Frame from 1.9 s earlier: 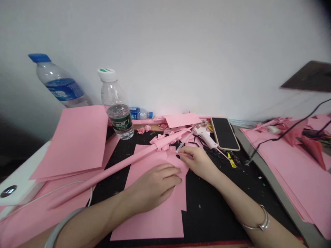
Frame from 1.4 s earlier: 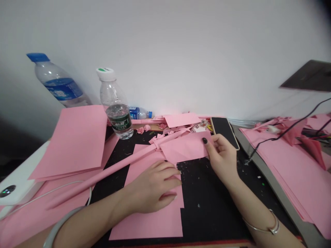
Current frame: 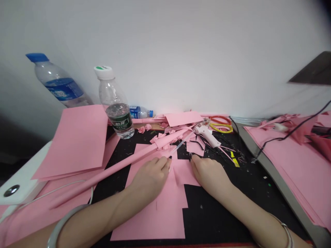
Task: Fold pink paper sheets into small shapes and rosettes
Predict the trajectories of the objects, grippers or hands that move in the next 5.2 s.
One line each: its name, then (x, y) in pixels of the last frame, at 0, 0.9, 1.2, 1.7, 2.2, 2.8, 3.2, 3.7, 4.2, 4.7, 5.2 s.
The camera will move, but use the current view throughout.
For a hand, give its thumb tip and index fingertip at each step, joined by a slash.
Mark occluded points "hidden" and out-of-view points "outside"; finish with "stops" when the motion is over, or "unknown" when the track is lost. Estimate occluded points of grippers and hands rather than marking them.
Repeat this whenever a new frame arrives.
small pink paper piece: (182, 172) (180, 165) (174, 162) (172, 166) (171, 168) (170, 167) (171, 167) (172, 166) (174, 159) (174, 150) (166, 152)
left hand: (161, 170)/(169, 162) (171, 166)/(160, 179) (168, 159)/(161, 172) (170, 161)/(169, 172) (175, 164)/(170, 176) (179, 181)/(166, 179) (178, 177)/(169, 179) (176, 172)/(173, 178) (168, 164)/(157, 174) (156, 149)/(157, 164) (159, 154)/(148, 169)
right hand: (195, 162)/(196, 165) (190, 152)/(198, 164) (176, 166)/(178, 152) (172, 179)/(171, 166) (173, 181)/(173, 169) (171, 179)/(173, 171) (171, 182)/(173, 171) (174, 175)/(174, 170) (189, 157)/(184, 157) (194, 162)/(181, 158) (187, 160)/(188, 139)

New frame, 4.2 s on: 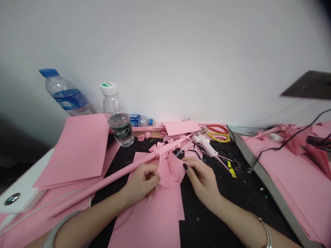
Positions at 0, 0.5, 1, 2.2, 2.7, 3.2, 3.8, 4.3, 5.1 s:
small pink paper piece: (171, 169) (172, 161) (164, 162) (172, 173) stops
left hand: (165, 174)/(154, 184) (154, 159)/(155, 174) (157, 164)/(146, 179) (163, 167)/(170, 169) (166, 169)/(172, 162) (165, 173)/(172, 162) (165, 171)/(171, 163) (165, 172)/(171, 163) (168, 174)/(170, 172)
right hand: (186, 167)/(181, 168) (191, 172)/(178, 169) (184, 170)/(185, 150) (182, 169)/(176, 165) (178, 170)/(174, 164) (178, 169)/(173, 163) (177, 170)/(174, 164) (177, 170)/(175, 164) (178, 172)/(176, 167)

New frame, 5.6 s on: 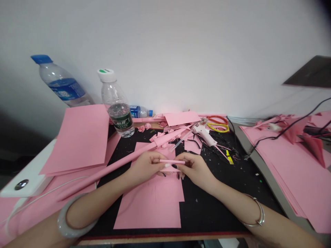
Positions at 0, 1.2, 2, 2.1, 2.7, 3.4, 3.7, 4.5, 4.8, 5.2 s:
small pink paper piece: (171, 165) (172, 164) (172, 165) (174, 162) (173, 164) (173, 157) (170, 157) (170, 160) stops
left hand: (169, 165)/(172, 167) (169, 164)/(169, 165) (165, 159)/(160, 169) (163, 157)/(161, 167) (172, 171)/(174, 156) (166, 157)/(172, 149) (166, 160)/(170, 157) (168, 160)/(173, 154) (165, 159)/(171, 154) (170, 162)/(172, 153)
right hand: (175, 166)/(174, 165) (179, 158)/(180, 161) (181, 157)/(183, 165) (181, 154)/(184, 161) (179, 156)/(176, 155) (176, 161)/(175, 149) (175, 162)/(176, 155) (177, 159)/(175, 156) (182, 158)/(177, 156) (175, 162)/(175, 153)

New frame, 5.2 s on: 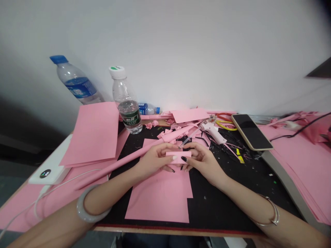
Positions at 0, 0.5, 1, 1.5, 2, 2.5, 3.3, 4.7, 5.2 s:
small pink paper piece: (178, 157) (178, 157) (178, 157) (179, 155) (179, 155) (179, 155) (179, 155) (181, 170) (180, 166)
left hand: (178, 158)/(180, 150) (177, 158)/(182, 150) (175, 157)/(181, 149) (176, 153)/(179, 147) (176, 153)/(178, 147) (175, 154)/(178, 149) (175, 156)/(179, 148) (179, 171)/(181, 160) (178, 166)/(180, 158)
right hand: (183, 159)/(183, 150) (185, 158)/(181, 150) (183, 158)/(181, 151) (185, 156)/(182, 149) (185, 156)/(181, 148) (185, 157)/(182, 149) (184, 158)/(182, 150) (182, 166)/(188, 172) (184, 160)/(191, 167)

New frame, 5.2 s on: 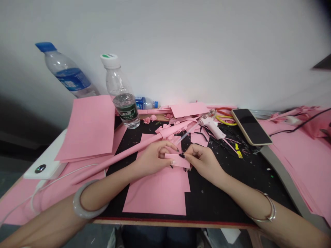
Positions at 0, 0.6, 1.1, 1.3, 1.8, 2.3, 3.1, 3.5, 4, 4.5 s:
small pink paper piece: (177, 161) (177, 160) (177, 155) (180, 150) (179, 150) (179, 148) (178, 148) (177, 153) stops
left hand: (176, 161)/(178, 153) (175, 154)/(179, 155) (171, 149)/(168, 156) (169, 146)/(170, 145) (177, 158)/(179, 144) (177, 155)/(178, 143) (171, 146)/(176, 147) (176, 158)/(175, 148) (176, 152)/(177, 145) (176, 153)/(178, 146)
right hand: (182, 155)/(188, 161) (184, 155)/(187, 162) (186, 151)/(189, 157) (187, 145)/(192, 150) (184, 152)/(182, 142) (183, 158)/(180, 142) (184, 149)/(183, 143) (182, 155)/(179, 150) stops

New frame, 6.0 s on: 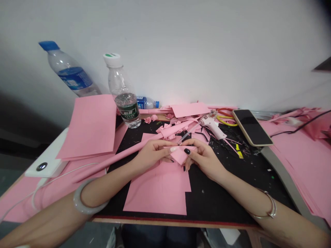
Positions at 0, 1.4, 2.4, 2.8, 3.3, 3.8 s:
right hand: (187, 150)/(183, 146) (188, 149)/(182, 144) (184, 154)/(180, 146) stops

